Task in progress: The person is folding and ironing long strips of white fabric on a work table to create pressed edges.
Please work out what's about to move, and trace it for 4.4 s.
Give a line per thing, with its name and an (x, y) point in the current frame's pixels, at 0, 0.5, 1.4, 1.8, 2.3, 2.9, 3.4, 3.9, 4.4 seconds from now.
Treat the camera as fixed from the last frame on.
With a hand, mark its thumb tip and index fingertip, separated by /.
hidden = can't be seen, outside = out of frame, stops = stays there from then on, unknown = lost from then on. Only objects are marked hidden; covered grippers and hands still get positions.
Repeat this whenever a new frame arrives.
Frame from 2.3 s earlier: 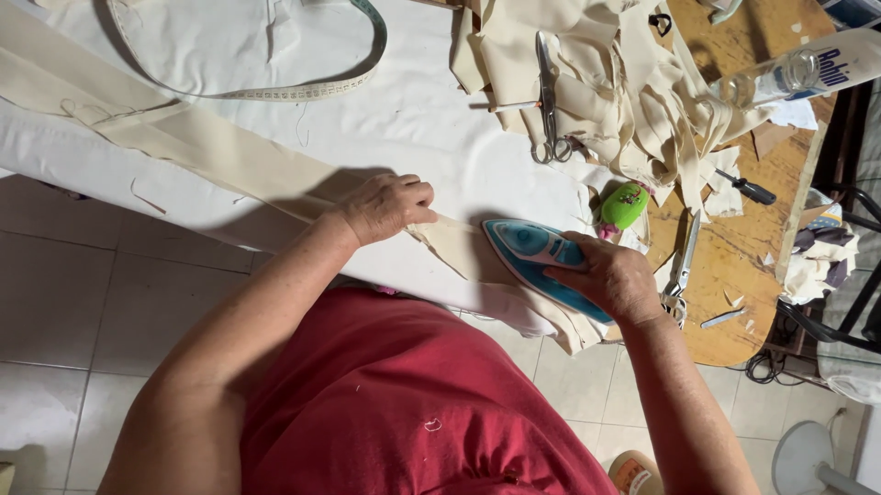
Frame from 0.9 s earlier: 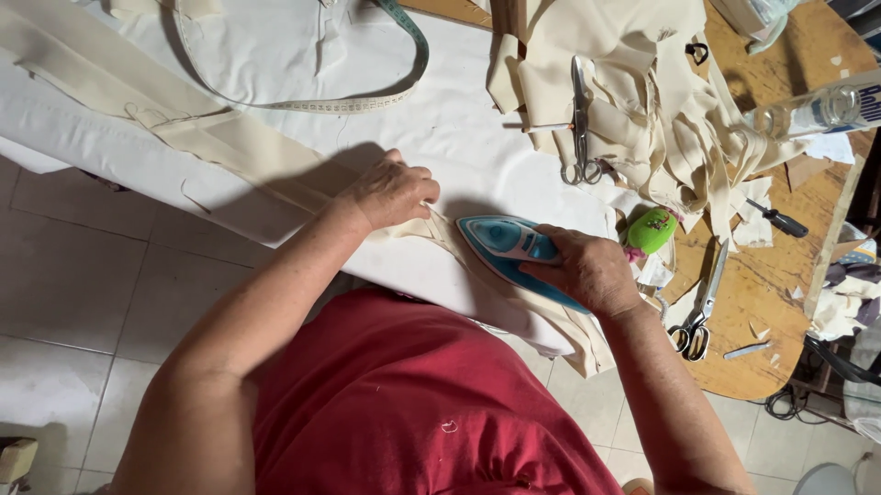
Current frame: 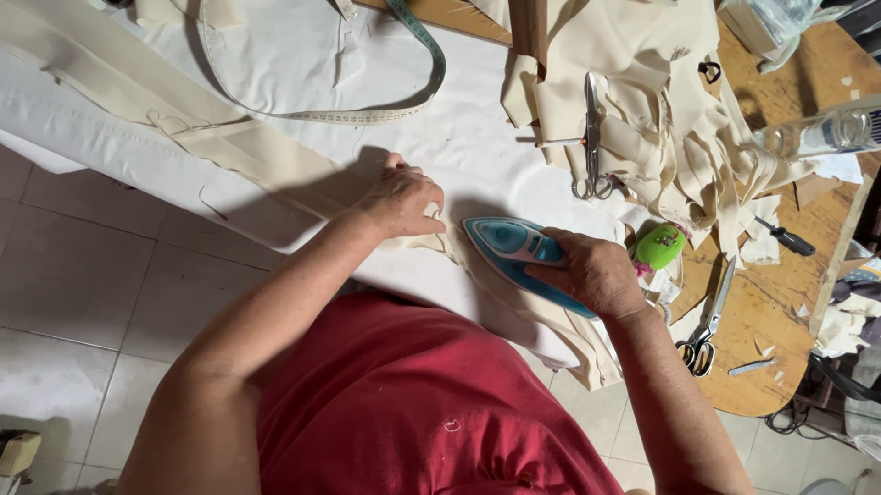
blue and white steam iron: (526, 257) (525, 256) (518, 249) (512, 247) (497, 239) (487, 233) (484, 229) (484, 226) (496, 235)
long cream fabric strip: (296, 173) (294, 170) (294, 170) (287, 169) (286, 168) (291, 168) (280, 162) (285, 170) (286, 170)
left hand: (439, 228)/(436, 212) (443, 222)/(443, 220) (426, 210)/(444, 212) (408, 203)/(405, 211) (403, 200)/(405, 214) (396, 210)/(394, 195) (349, 195)/(350, 174) (403, 238)/(394, 232) (413, 200)/(410, 213)
right hand: (530, 273)/(543, 231) (530, 274)/(540, 232) (524, 270)/(531, 227) (518, 268)/(527, 224) (504, 260)/(511, 215) (495, 252)/(500, 210) (493, 247)/(499, 205) (493, 245)/(498, 200) (502, 252)/(509, 211)

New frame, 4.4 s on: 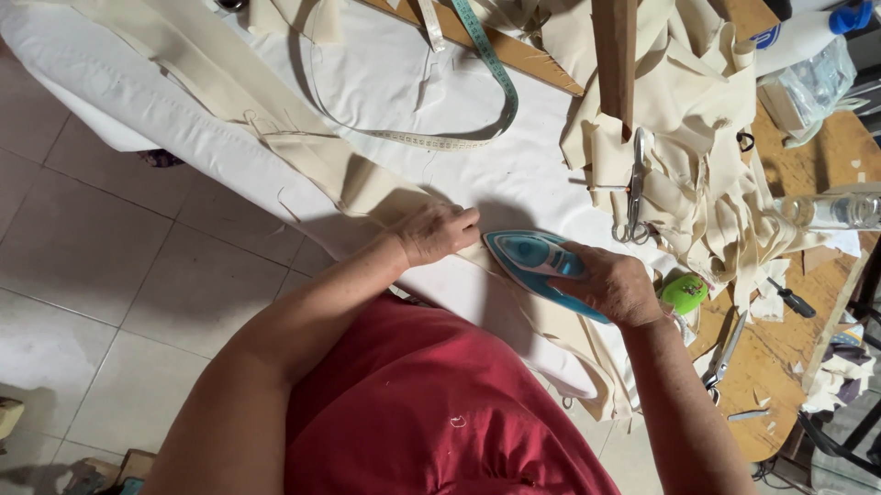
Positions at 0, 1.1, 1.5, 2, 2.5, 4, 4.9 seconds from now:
blue and white steam iron: (548, 267) (551, 270) (549, 265) (535, 259) (527, 250) (530, 213) (652, 261)
long cream fabric strip: (355, 180) (359, 182) (357, 184) (353, 180) (343, 172) (311, 156) (328, 164)
left hand: (469, 223)/(464, 235) (467, 231)/(459, 236) (463, 234)/(461, 237) (440, 214)/(437, 220) (419, 199)/(411, 211) (379, 187)/(378, 197) (416, 208)/(422, 195)
right hand: (553, 283)/(563, 246) (562, 290)/(567, 253) (560, 286)/(568, 249) (543, 276)/(550, 239) (534, 267)/(541, 227) (544, 244)/(563, 203) (629, 288)/(660, 285)

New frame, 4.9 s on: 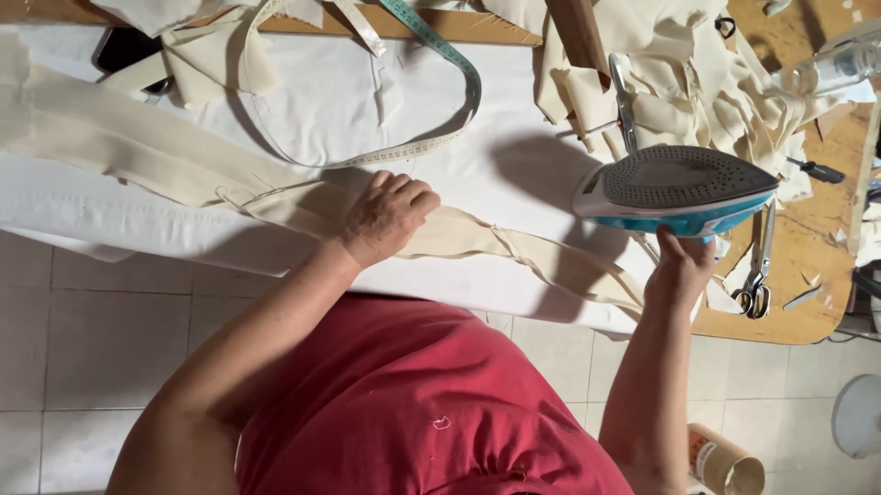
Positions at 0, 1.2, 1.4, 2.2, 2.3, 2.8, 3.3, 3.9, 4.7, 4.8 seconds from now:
long cream fabric strip: (324, 210) (381, 224) (398, 221) (407, 229) (406, 229) (423, 241) (432, 240) (438, 241) stops
left hand: (423, 220)/(425, 207) (467, 263)/(470, 253) (486, 251)/(489, 243) (508, 243)/(513, 232) (509, 244)/(512, 235) (519, 247)/(513, 253) (552, 267)/(526, 258) (546, 264)/(531, 245) (543, 262)/(535, 245) (550, 262)/(548, 248)
right hand: (659, 226)/(691, 213) (677, 312)/(688, 306) (668, 297)/(669, 281) (593, 268)/(595, 253) (594, 269)/(595, 255) (600, 276)/(597, 271) (604, 287)/(596, 275) (651, 285)/(657, 265) (628, 290)/(626, 289) (629, 290)/(626, 289)

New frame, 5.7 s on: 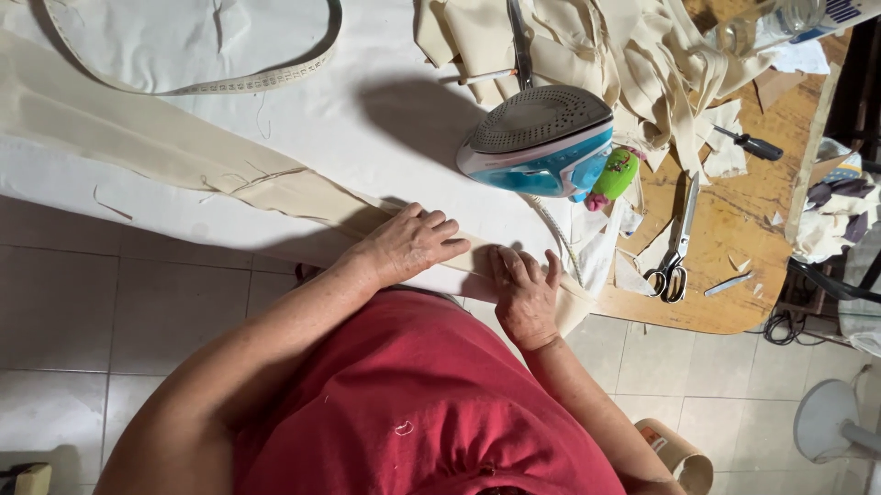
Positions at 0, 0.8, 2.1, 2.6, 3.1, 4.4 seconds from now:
blue and white steam iron: (537, 142) (562, 227) (525, 261) (503, 245) (489, 237) (385, 192)
long cream fabric strip: (285, 186) (292, 195) (298, 197) (287, 191) (257, 178) (202, 153)
left hand: (444, 245)/(457, 247) (442, 244)/(441, 255) (433, 247)/(446, 247) (396, 209)/(408, 210) (348, 194)/(341, 202) (291, 172)/(283, 174)
right hand: (512, 279)/(491, 253) (561, 243)/(596, 230) (532, 278)/(558, 254) (515, 268)/(535, 242) (498, 254)/(516, 227) (397, 208)/(413, 176)

